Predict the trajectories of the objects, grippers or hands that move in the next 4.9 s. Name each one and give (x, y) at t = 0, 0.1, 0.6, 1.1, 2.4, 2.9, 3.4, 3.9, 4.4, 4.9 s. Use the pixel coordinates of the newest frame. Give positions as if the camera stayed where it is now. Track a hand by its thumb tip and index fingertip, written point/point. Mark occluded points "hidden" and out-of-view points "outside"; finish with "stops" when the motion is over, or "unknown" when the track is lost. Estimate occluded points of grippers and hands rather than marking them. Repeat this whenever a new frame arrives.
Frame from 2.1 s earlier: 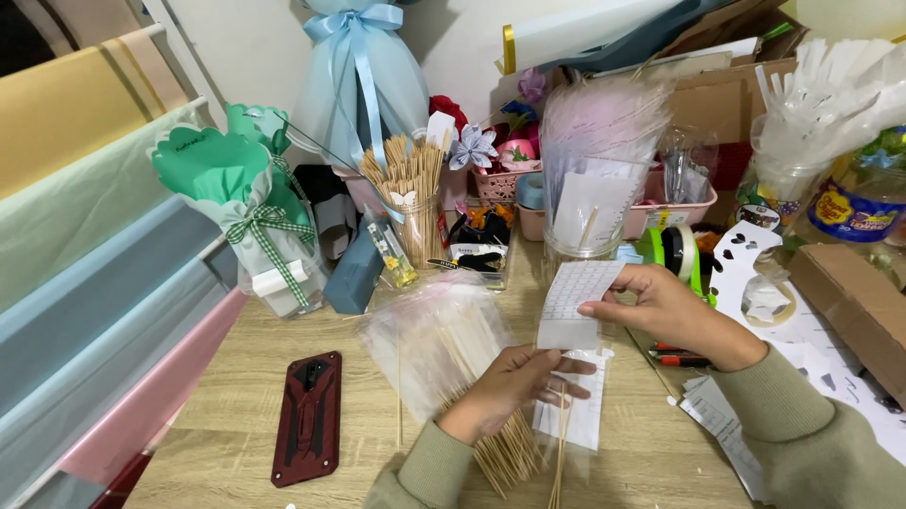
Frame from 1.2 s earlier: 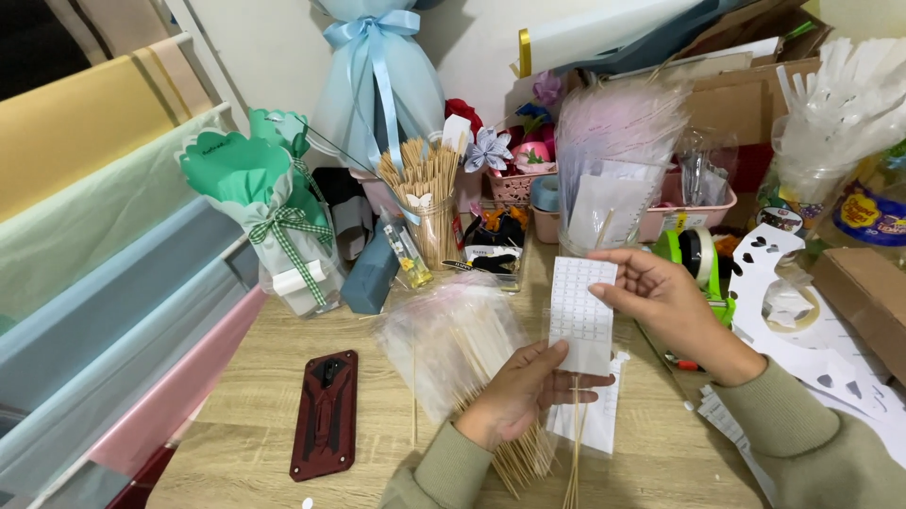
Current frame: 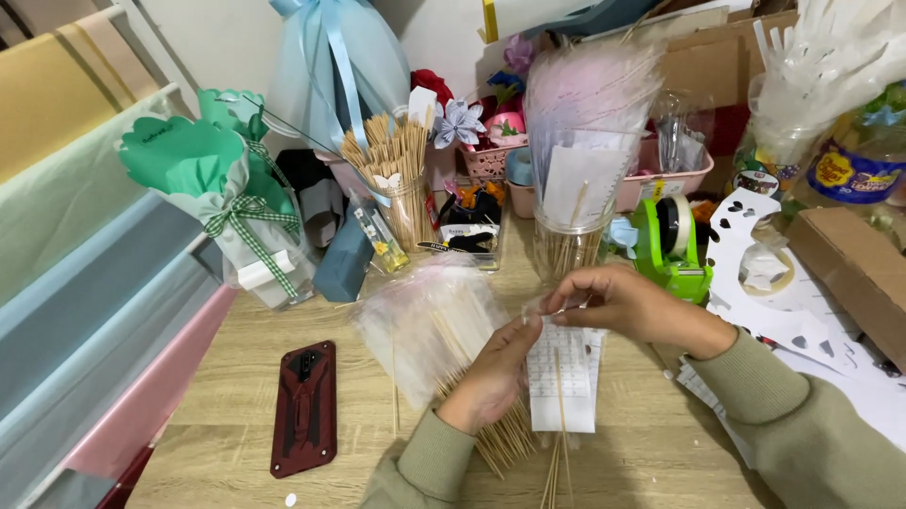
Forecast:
white printed paper slip: hidden hidden hidden (719, 370) (739, 381) (726, 339) (569, 306) (610, 242) (588, 263) (580, 278)
clear plastic sleeve on a bamboo skewer: hidden hidden hidden hidden (413, 334) (426, 325) (477, 340) (540, 390) (549, 409) (551, 408)
left hand: (538, 319)/(560, 320) (546, 325)/(566, 309) (488, 307)/(485, 286) (402, 336)/(382, 333) (402, 315)/(377, 290) (424, 289)/(391, 260) (475, 311)/(486, 284) (533, 331)/(553, 327) (552, 344)/(569, 339) (550, 342)/(567, 340)
right hand: (557, 324)/(549, 317) (563, 321)/(548, 312) (586, 321)/(572, 282) (587, 372)/(598, 359) (744, 357)/(751, 312) (742, 329)/(744, 312) (589, 300)/(581, 291) (629, 260)/(630, 257) (606, 279)/(601, 265) (598, 286)/(598, 295)

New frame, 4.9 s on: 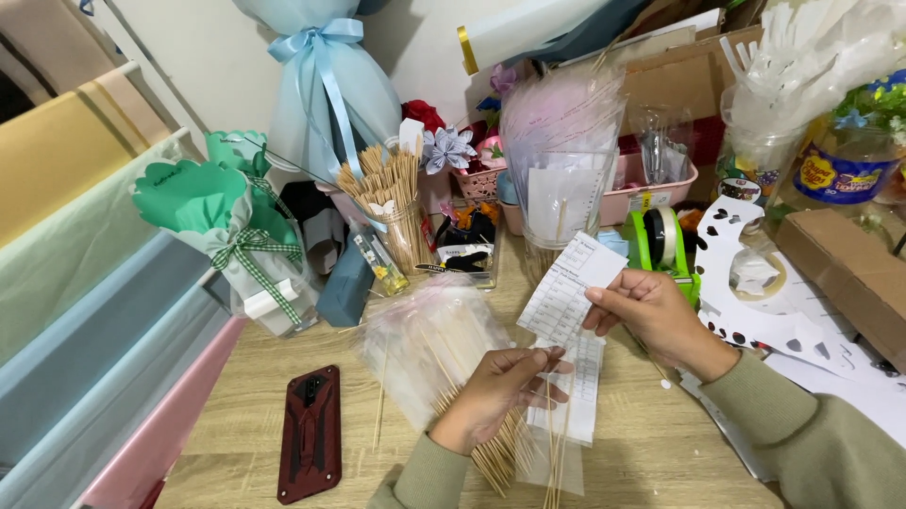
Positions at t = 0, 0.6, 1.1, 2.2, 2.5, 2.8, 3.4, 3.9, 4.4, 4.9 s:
white printed paper slip: (572, 290) (564, 310) (558, 344) (564, 361) (560, 390) (558, 410) (569, 373) (571, 387) stops
clear plastic sleeve on a bamboo skewer: (552, 420) (553, 421) (553, 421) (560, 412) (560, 414) (558, 404) (569, 366) (572, 377) stops
left hand: (546, 354)/(564, 351) (548, 357)/(565, 359) (553, 363)/(572, 363) (554, 356)/(574, 353) (548, 349)/(567, 355) (543, 345)/(564, 342) (556, 377)/(543, 324) (466, 329)/(444, 338) (450, 336)/(419, 345) (421, 336)/(391, 320)
right hand: (590, 296)/(591, 305) (587, 307)/(595, 316) (576, 340)/(574, 344) (578, 320)/(560, 308) (565, 344)/(553, 339) (559, 360)/(546, 350) (582, 320)/(577, 315) (618, 328)/(611, 312) (748, 409)/(767, 355) (764, 397)/(767, 349)

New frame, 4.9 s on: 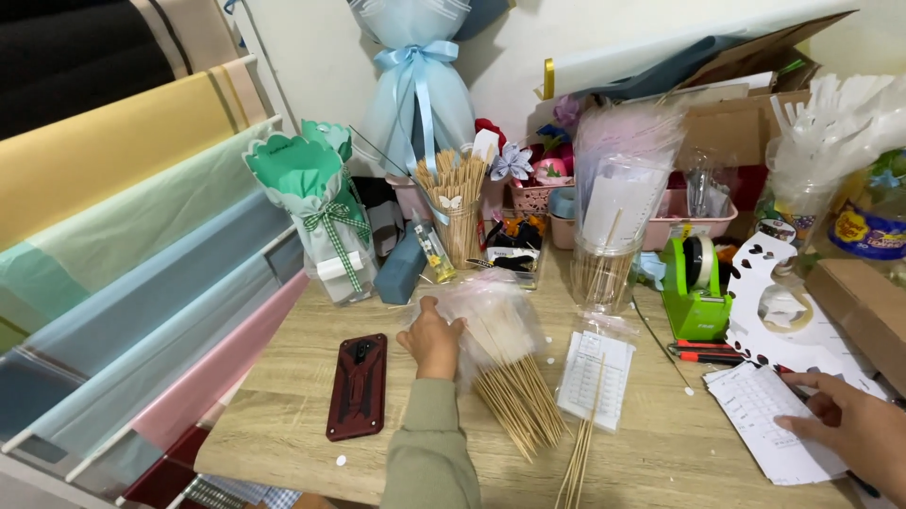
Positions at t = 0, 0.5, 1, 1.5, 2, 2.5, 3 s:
white printed paper slip: (772, 421) (793, 393) (636, 318) (644, 312) (713, 264) (697, 274) (683, 285)
clear plastic sleeve on a bamboo skewer: hidden (469, 335) (544, 340) (571, 360) (596, 364) (625, 390) (630, 397)
left hand: (463, 320)/(437, 302) (443, 298)/(411, 271) (542, 318)/(545, 310) (565, 331)/(561, 328) (595, 323)/(607, 326) (630, 340)/(640, 339) (634, 345)/(641, 344)
right hand: (777, 420)/(784, 379) (800, 381)/(801, 374) (646, 323)/(635, 306) (654, 311)/(642, 293) (713, 271)/(711, 274) (705, 281)/(701, 267) (694, 288)/(688, 274)

